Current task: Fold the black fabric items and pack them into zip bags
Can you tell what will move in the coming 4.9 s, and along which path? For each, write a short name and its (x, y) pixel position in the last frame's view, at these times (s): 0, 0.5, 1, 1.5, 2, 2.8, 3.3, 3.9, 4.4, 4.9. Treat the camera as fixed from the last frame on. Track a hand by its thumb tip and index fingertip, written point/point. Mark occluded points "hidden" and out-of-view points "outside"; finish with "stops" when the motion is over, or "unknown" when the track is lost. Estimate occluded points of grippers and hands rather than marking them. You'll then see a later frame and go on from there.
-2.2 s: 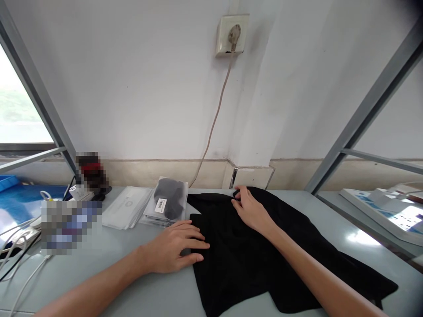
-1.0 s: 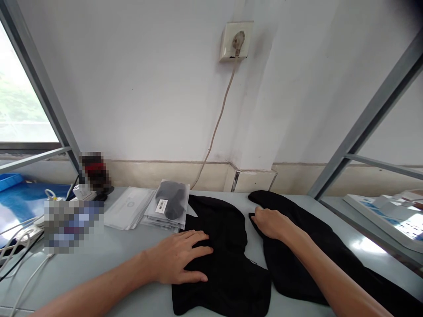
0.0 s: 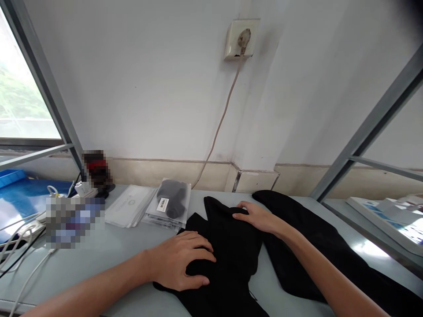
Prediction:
black fabric balaclava: (221, 260) (231, 244) (227, 245) (220, 222) (223, 231) (212, 207) (221, 236) (223, 235) (223, 224) (224, 223)
left hand: (208, 285)/(218, 265) (205, 267)/(214, 262) (206, 259)/(212, 256) (206, 263)/(216, 242) (204, 254)/(213, 246) (200, 248)/(213, 233) (204, 240)/(206, 240) (200, 237)/(205, 229) (207, 259)/(213, 241) (204, 248)/(210, 235)
right hand: (233, 212)/(235, 213) (246, 193)/(241, 189) (232, 213)/(229, 224) (230, 217)/(223, 213) (236, 226)/(226, 221) (232, 225)/(228, 227) (234, 224)/(235, 228) (227, 207)/(227, 210) (229, 213)/(231, 212) (224, 216)/(226, 222)

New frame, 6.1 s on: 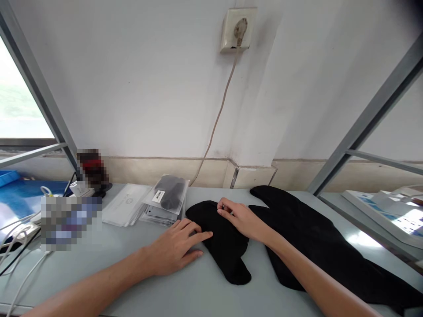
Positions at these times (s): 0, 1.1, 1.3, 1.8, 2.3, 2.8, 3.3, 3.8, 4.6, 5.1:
black fabric balaclava: (223, 236) (222, 234) (222, 235) (223, 241) (223, 241) (222, 239) (225, 246) stops
left hand: (200, 252)/(213, 235) (201, 256)/(213, 240) (201, 256)/(212, 241) (202, 257)/(212, 246) (202, 257)/(212, 247) (202, 257)/(211, 246) (202, 258)/(214, 249) stops
right hand: (218, 210)/(221, 214) (214, 213)/(220, 210) (214, 214)/(221, 216) (210, 220)/(210, 224) (211, 220)/(209, 209) (213, 216)/(213, 206) (209, 224)/(205, 218) (210, 226)/(207, 220) stops

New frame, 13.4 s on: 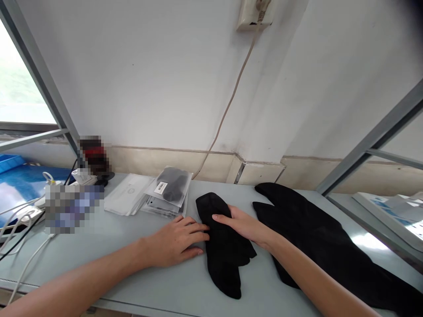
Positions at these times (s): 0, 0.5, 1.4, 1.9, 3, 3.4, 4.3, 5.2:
left hand: (202, 253)/(211, 242) (203, 253)/(212, 242) (202, 254)/(211, 242) (203, 253)/(212, 242) (202, 253)/(211, 242) (203, 253)/(212, 242) (202, 254)/(211, 242) (200, 242)/(210, 214)
right hand: (211, 214)/(208, 213) (212, 214)/(207, 211) (210, 214)/(207, 212) (212, 214)/(208, 212) (211, 214)/(208, 213) (211, 214)/(207, 211) (211, 214)/(207, 211) (212, 215)/(204, 205)

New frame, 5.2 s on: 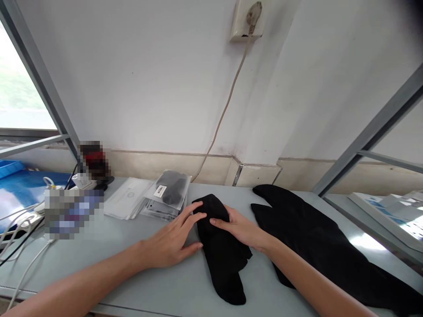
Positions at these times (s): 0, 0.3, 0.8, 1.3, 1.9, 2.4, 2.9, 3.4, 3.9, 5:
black fabric balaclava: (223, 246) (216, 243) (206, 235) (205, 223) (206, 233) (213, 227) (212, 219) (210, 230) (198, 216) (203, 234)
left hand: (199, 244)/(208, 216) (200, 230)/(197, 204) (197, 218)/(200, 214) (200, 225)/(194, 207) (192, 217)/(196, 228) (195, 212)/(190, 195) (190, 223)/(200, 204) (191, 218)/(195, 224) (191, 207)/(189, 220) (196, 216)/(197, 210)
right hand: (210, 218)/(203, 208) (213, 218)/(207, 209) (209, 222)/(201, 208) (210, 212)/(206, 201) (213, 219)/(222, 224) (214, 202)/(212, 200) (218, 201)/(218, 188) (217, 201)/(207, 204) (212, 216)/(204, 211) (211, 211)/(211, 213)

